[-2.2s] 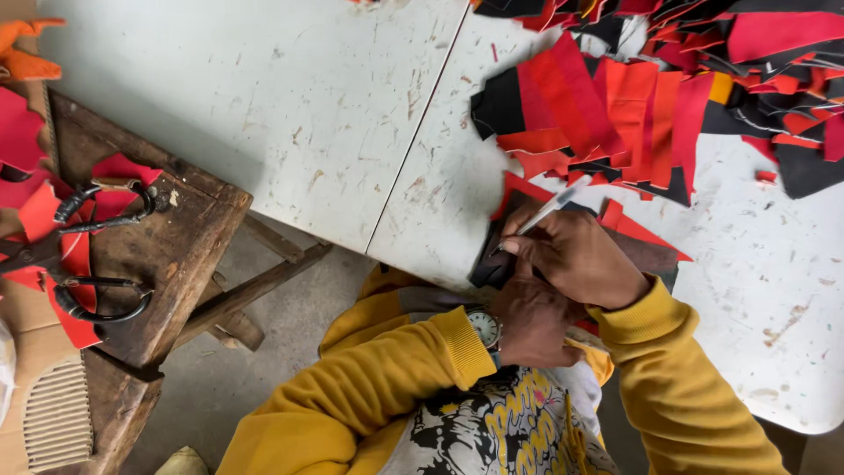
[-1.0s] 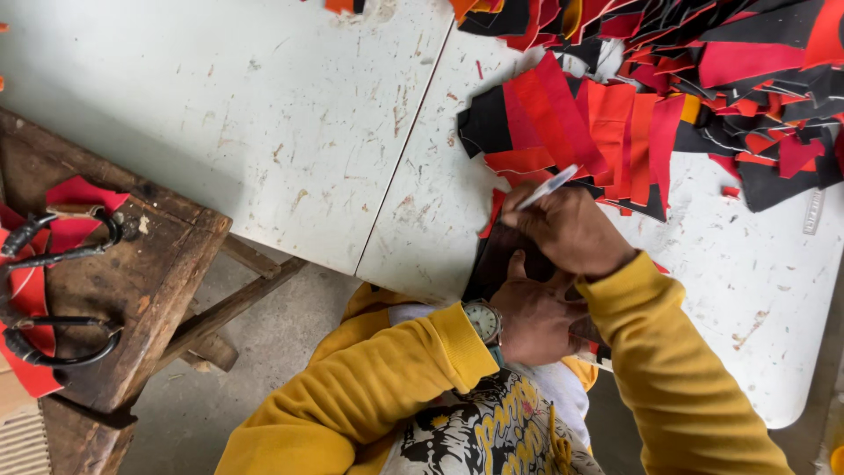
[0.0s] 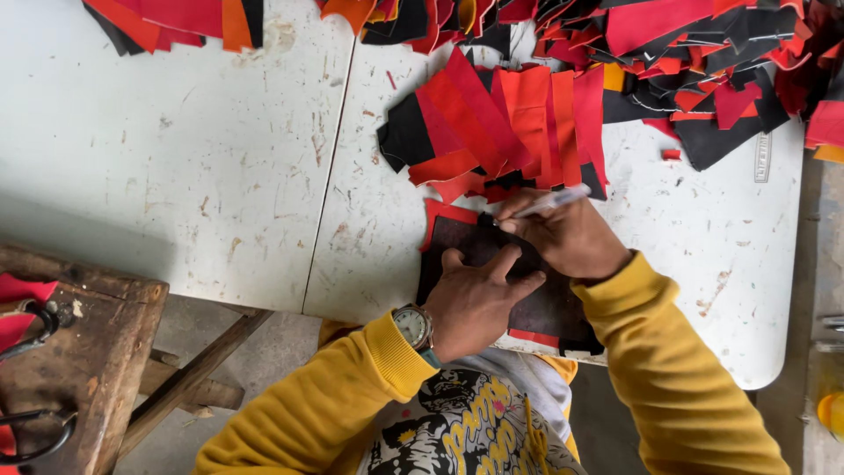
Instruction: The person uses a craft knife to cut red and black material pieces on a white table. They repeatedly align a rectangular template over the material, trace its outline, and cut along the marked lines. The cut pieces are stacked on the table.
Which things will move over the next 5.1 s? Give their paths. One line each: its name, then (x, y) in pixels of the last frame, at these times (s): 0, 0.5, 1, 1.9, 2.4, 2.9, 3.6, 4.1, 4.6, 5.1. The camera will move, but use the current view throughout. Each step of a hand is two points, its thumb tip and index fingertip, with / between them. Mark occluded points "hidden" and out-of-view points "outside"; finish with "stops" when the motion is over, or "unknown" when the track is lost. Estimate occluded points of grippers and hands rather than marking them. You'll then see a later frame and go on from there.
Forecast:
clear white pen: (546, 203) (612, 213) (677, 238) (673, 287) (669, 349) (652, 352) (660, 337) (648, 351) (655, 348) (525, 322)
dark brown rectangular template: (509, 281) (511, 285) (508, 286) (510, 286) (508, 288) (508, 287) (507, 285) (508, 276) (512, 275) (525, 275)
left hand: (500, 308)/(538, 280) (523, 306)/(538, 283) (549, 303)/(576, 266) (577, 325)/(578, 292) (567, 332)/(576, 286) (564, 334)/(576, 281) (563, 334)/(576, 278) (539, 303)/(573, 279) (523, 302)/(574, 277) (504, 275)/(564, 272)
right hand: (515, 226)/(512, 219) (570, 236)/(566, 232) (623, 251)/(623, 246) (627, 288)/(626, 283) (617, 344)/(619, 337) (609, 347)/(608, 336) (617, 341)/(615, 333) (583, 349)/(586, 340) (598, 348)/(596, 338) (466, 321)/(470, 311)

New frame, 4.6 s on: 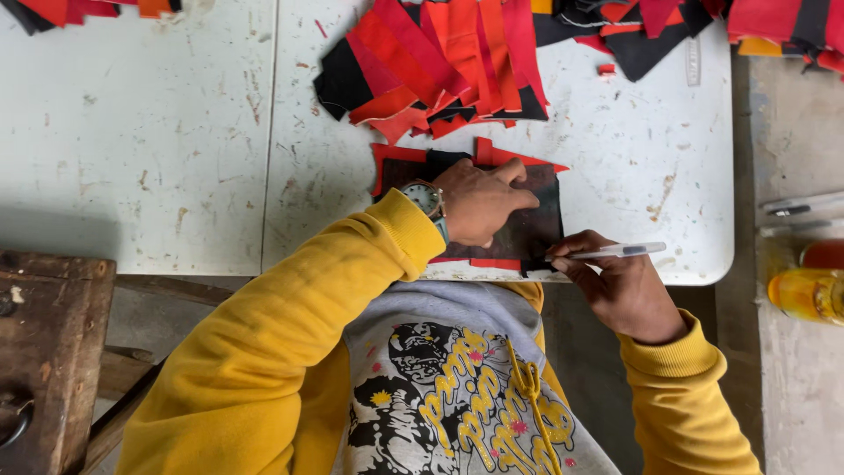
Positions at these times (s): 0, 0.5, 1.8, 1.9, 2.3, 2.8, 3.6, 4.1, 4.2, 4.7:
clear white pen: (609, 252) (481, 244) (475, 244) (478, 250) (477, 251) (509, 243) (609, 250) (632, 261) (633, 259) (555, 161)
left hand: (485, 235)/(530, 202) (466, 217)/(523, 205) (452, 230)/(532, 207) (449, 232)/(531, 209) (449, 232)/(528, 208) (446, 231)/(526, 208) (439, 230)/(522, 207) (438, 231)/(518, 208) (444, 233)/(521, 211) (441, 227)/(438, 170)
right hand: (558, 263)/(555, 254) (425, 253)/(428, 242) (428, 256)/(428, 244) (434, 258)/(431, 247) (432, 258)/(430, 245) (466, 256)/(465, 246) (557, 265)/(556, 256) (576, 271)/(577, 268) (585, 268)/(584, 263) (556, 183)/(561, 161)

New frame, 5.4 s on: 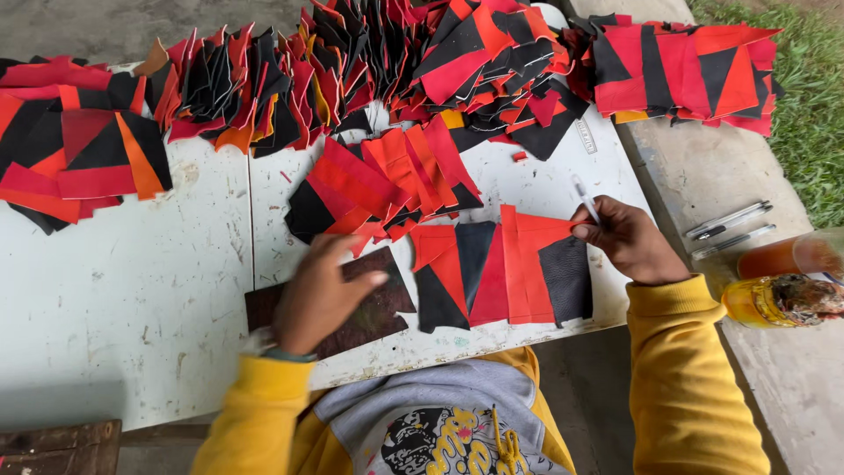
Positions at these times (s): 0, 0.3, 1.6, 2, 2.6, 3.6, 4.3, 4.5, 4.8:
clear white pen: (585, 202) (605, 203) (682, 124) (506, 158) (668, 171) (376, 108) (371, 119) (388, 131) (389, 122)
dark brown rectangular template: (330, 307) (322, 313) (340, 300) (345, 314) (528, 118) (304, 95) (328, 145) stops
red and black patchwork panel with orange triangles: (501, 270) (508, 269) (644, 75) stops
red and black patchwork panel with stripes: (353, 191) (353, 191) (353, 191) (353, 191) (353, 191) (353, 191) (359, 209) (355, 208) (347, 211)
left hand: (377, 276)/(355, 237) (455, 282)/(423, 240) (344, 275)/(309, 238) (310, 330)/(251, 295) (470, 84)/(454, 80) (251, 99)/(211, 85) (336, 214)/(308, 185) (331, 219)/(308, 197) (322, 214)/(302, 215)
right hand: (578, 231)/(577, 226) (586, 233)/(589, 227) (642, 142)/(648, 129) (519, 195)/(509, 180) (647, 187)/(670, 185) (415, 122)/(411, 114) (408, 121)/(401, 114) (418, 144)/(413, 123) (387, 189)/(385, 179)

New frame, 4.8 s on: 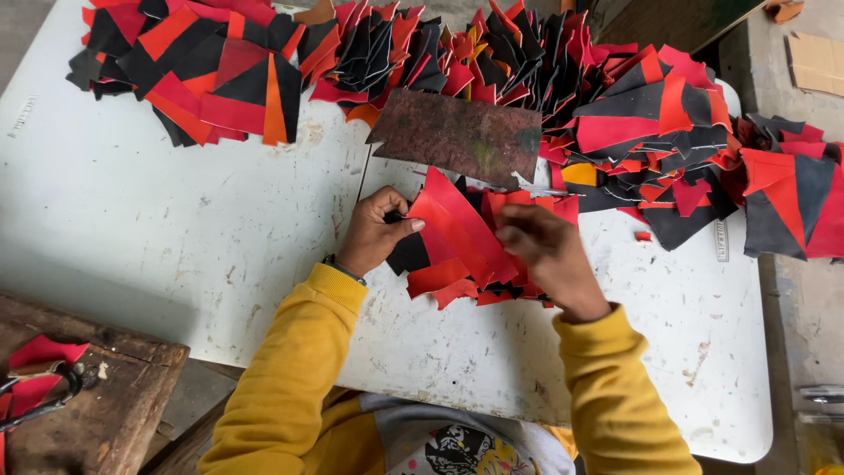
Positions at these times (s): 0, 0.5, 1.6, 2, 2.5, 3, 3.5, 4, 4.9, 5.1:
dark brown rectangular template: (456, 137) (456, 137) (456, 137) (456, 137) (456, 137) (456, 137) (456, 137) (456, 137) (519, 312) (502, 325)
red and black patchwork panel with stripes: (456, 237) (446, 277) (531, 342) (485, 361) (500, 346) (500, 346) (510, 355) (520, 319) (491, 350) (491, 350)
left hand: (423, 223)/(404, 217) (431, 247)/(424, 234) (469, 308)/(456, 286) (449, 315)/(452, 302) (407, 265)/(407, 251) (279, 270)/(272, 250) (563, 352)/(579, 316) (469, 339)/(468, 319) (433, 287)/(441, 267) (423, 310)/(416, 294)
right hand: (505, 232)/(502, 217) (483, 222)/(478, 202) (501, 275)/(459, 266) (596, 348)/(595, 336) (652, 229)/(647, 229) (621, 188)/(616, 189) (593, 361)/(605, 345) (635, 166)/(642, 156) (593, 333)/(590, 328) (569, 343)/(576, 337)

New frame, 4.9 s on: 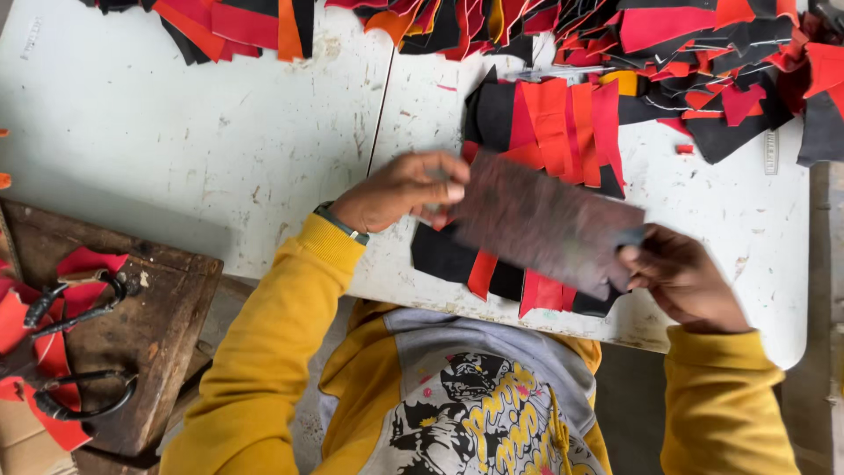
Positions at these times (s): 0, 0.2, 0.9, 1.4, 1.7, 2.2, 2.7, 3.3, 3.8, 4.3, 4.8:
dark brown rectangular template: (547, 224) (527, 245) (517, 254) (527, 261) (520, 271) (525, 264) (526, 265) (529, 265) (443, 166) stops
red and black patchwork panel with stripes: (521, 261) (521, 261) (521, 261) (520, 269) (516, 265) (520, 263) (520, 263) (520, 265) (533, 259) (645, 167) (637, 152)
left hand: (461, 193)/(468, 178) (447, 229)/(441, 214) (449, 253)/(453, 188) (451, 264)/(469, 200) (447, 265)/(473, 206) (402, 167)/(397, 132) (473, 262)/(473, 201) (475, 259)/(472, 206) (446, 309)/(463, 292) (636, 234)/(638, 206) (635, 212)/(634, 192)
right hand: (624, 244)/(621, 240) (597, 262)/(603, 257) (643, 280)/(657, 268) (604, 306)/(614, 275) (604, 310)/(611, 280) (627, 295)/(610, 263) (642, 303)/(622, 285) (625, 305)/(638, 309) (617, 303)/(626, 271) outside/(824, 233) (702, 260)/(672, 216)

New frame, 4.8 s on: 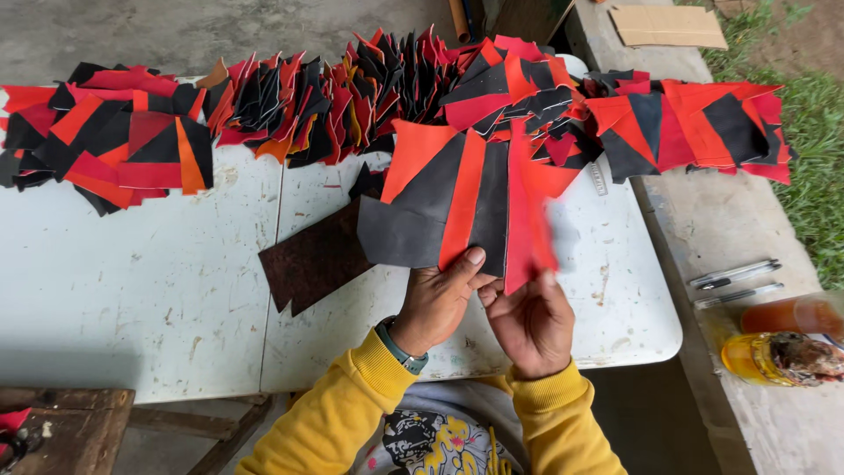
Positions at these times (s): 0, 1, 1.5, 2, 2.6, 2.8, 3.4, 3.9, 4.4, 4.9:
red and black patchwork panel with stripes: (472, 206) (490, 219) (484, 222) (507, 283) (494, 307) (487, 313) (481, 327) (487, 333) stops
left hand: (482, 253)/(480, 237) (490, 265)/(484, 248) (490, 271)/(484, 266) (389, 221)/(445, 215) (471, 288)/(492, 271) (466, 294)/(478, 268) (459, 320)/(456, 296) (472, 304)/(482, 283) (478, 310)/(481, 278) (480, 309)/(483, 281)
right hand: (543, 279)/(517, 249) (519, 274)/(531, 249) (516, 271)/(519, 262) (559, 350)/(563, 306) (542, 436)/(517, 411) (580, 312)/(595, 297) (501, 314)/(518, 295) (528, 319)/(533, 312) (507, 316)/(514, 304) (507, 315)/(513, 302)

